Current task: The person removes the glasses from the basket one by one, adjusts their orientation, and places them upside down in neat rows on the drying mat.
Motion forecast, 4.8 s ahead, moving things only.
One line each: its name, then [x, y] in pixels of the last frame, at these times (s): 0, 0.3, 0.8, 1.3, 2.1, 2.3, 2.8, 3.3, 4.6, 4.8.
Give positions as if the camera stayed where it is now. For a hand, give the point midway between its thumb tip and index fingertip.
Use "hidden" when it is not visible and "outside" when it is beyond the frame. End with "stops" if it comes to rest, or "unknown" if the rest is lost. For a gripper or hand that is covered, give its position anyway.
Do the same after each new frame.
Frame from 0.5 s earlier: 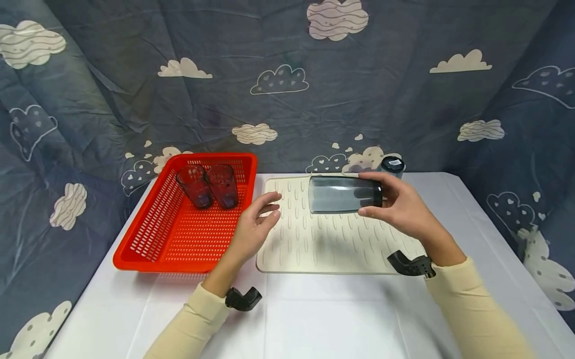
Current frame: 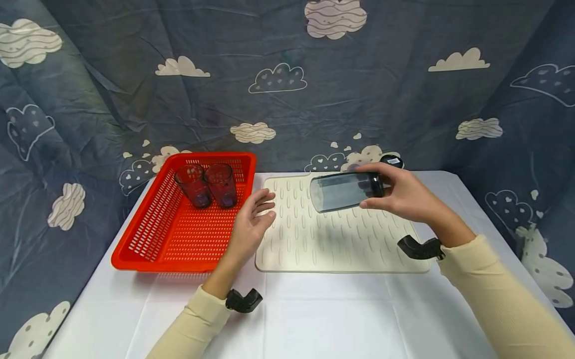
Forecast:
smoky blue drinking glass: [347, 190] [353, 183] [360, 167] [352, 166] [346, 176] [345, 177] [340, 176] stops
left hand: [281, 201] [283, 206] [296, 213] [314, 224] [319, 231] [317, 231] [310, 231] [315, 236] [317, 241] [320, 243]
right hand: [364, 187] [368, 179] [372, 163] [362, 160] [355, 166] [352, 167] [349, 164] [345, 166] stops

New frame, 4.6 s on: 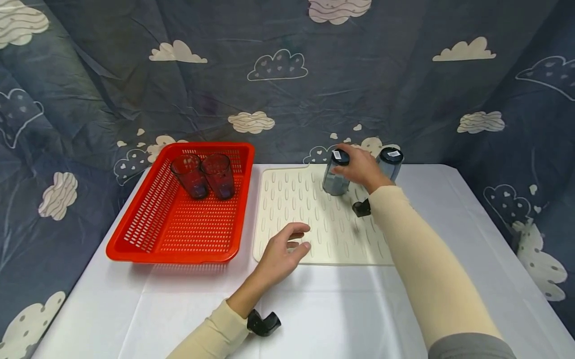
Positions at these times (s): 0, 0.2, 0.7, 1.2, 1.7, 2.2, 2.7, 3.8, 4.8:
left hand: [317, 235] [319, 236] [316, 237] [307, 230] [289, 230] [262, 206] [217, 176] [194, 166] [203, 165]
right hand: [342, 159] [342, 159] [344, 156] [351, 156] [351, 173] [341, 189] [327, 200] [297, 223] [277, 226]

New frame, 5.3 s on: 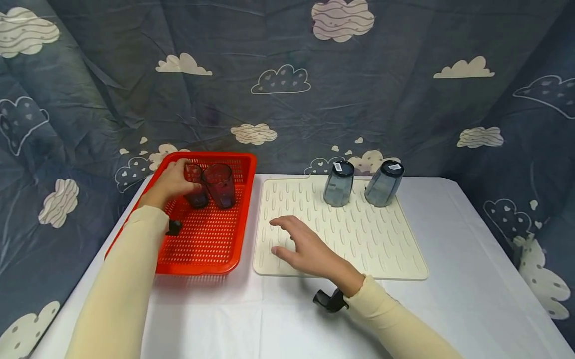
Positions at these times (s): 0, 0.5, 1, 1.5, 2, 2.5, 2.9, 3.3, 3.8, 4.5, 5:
smoky blue drinking glass: [193, 185] [186, 188] [169, 190] [168, 182] [186, 183] [200, 177] [216, 178] [238, 182] [261, 189] [287, 204] [311, 218]
left hand: [205, 175] [199, 177] [180, 177] [182, 166] [199, 167] [208, 162] [221, 164] [239, 166] [258, 173] [283, 190] [306, 205]
right hand: [280, 235] [279, 231] [275, 225] [272, 220] [281, 217] [292, 217] [301, 215] [312, 209] [331, 206] [344, 209] [346, 211]

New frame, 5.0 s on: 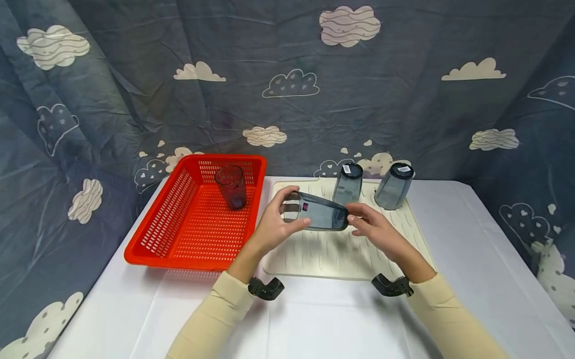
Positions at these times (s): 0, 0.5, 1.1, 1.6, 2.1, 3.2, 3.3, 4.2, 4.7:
smoky blue drinking glass: [315, 211] [327, 218] [331, 219] [328, 218] [329, 215] [330, 199] [329, 197] [341, 161] [339, 151]
left hand: [313, 204] [323, 211] [327, 214] [322, 213] [320, 212] [316, 199] [314, 199] [302, 207] [294, 205]
right hand: [353, 211] [353, 213] [353, 213] [350, 211] [351, 209] [352, 189] [350, 187] [351, 149] [344, 141]

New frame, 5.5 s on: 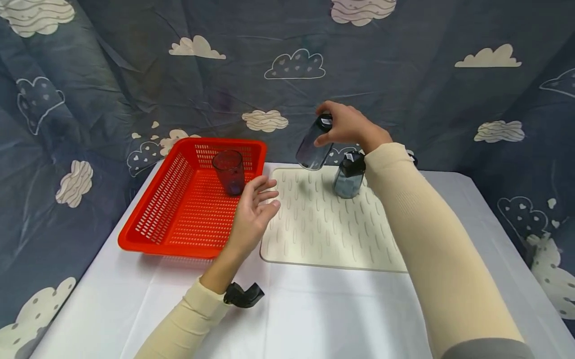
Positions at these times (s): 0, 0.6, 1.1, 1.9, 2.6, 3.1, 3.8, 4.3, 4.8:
smoky blue drinking glass: [316, 143] [312, 158] [305, 167] [304, 170] stops
left hand: [282, 188] [289, 196] [287, 198] [287, 199] [287, 202] [284, 202] [279, 202] [269, 202] [248, 185]
right hand: [323, 129] [317, 148] [308, 155] [310, 159] [308, 159] [308, 161] [308, 155] [345, 172] [395, 196]

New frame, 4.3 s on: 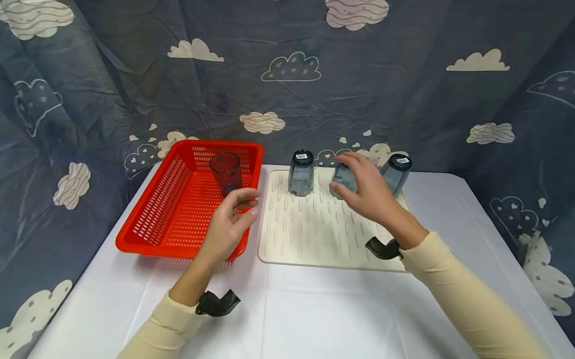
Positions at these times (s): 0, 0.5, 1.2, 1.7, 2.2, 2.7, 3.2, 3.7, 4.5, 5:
smoky blue drinking glass: [227, 174] [227, 174] [227, 174] [227, 174] [227, 174] [227, 174] [230, 176] [230, 175] [227, 174] [213, 158]
left hand: [266, 201] [246, 184] [237, 174] [231, 154] [237, 157] [241, 163] [243, 166] [241, 166] [237, 167] [224, 148]
right hand: [341, 172] [390, 195] [400, 208] [397, 204] [387, 210] [390, 216] [391, 219] unknown

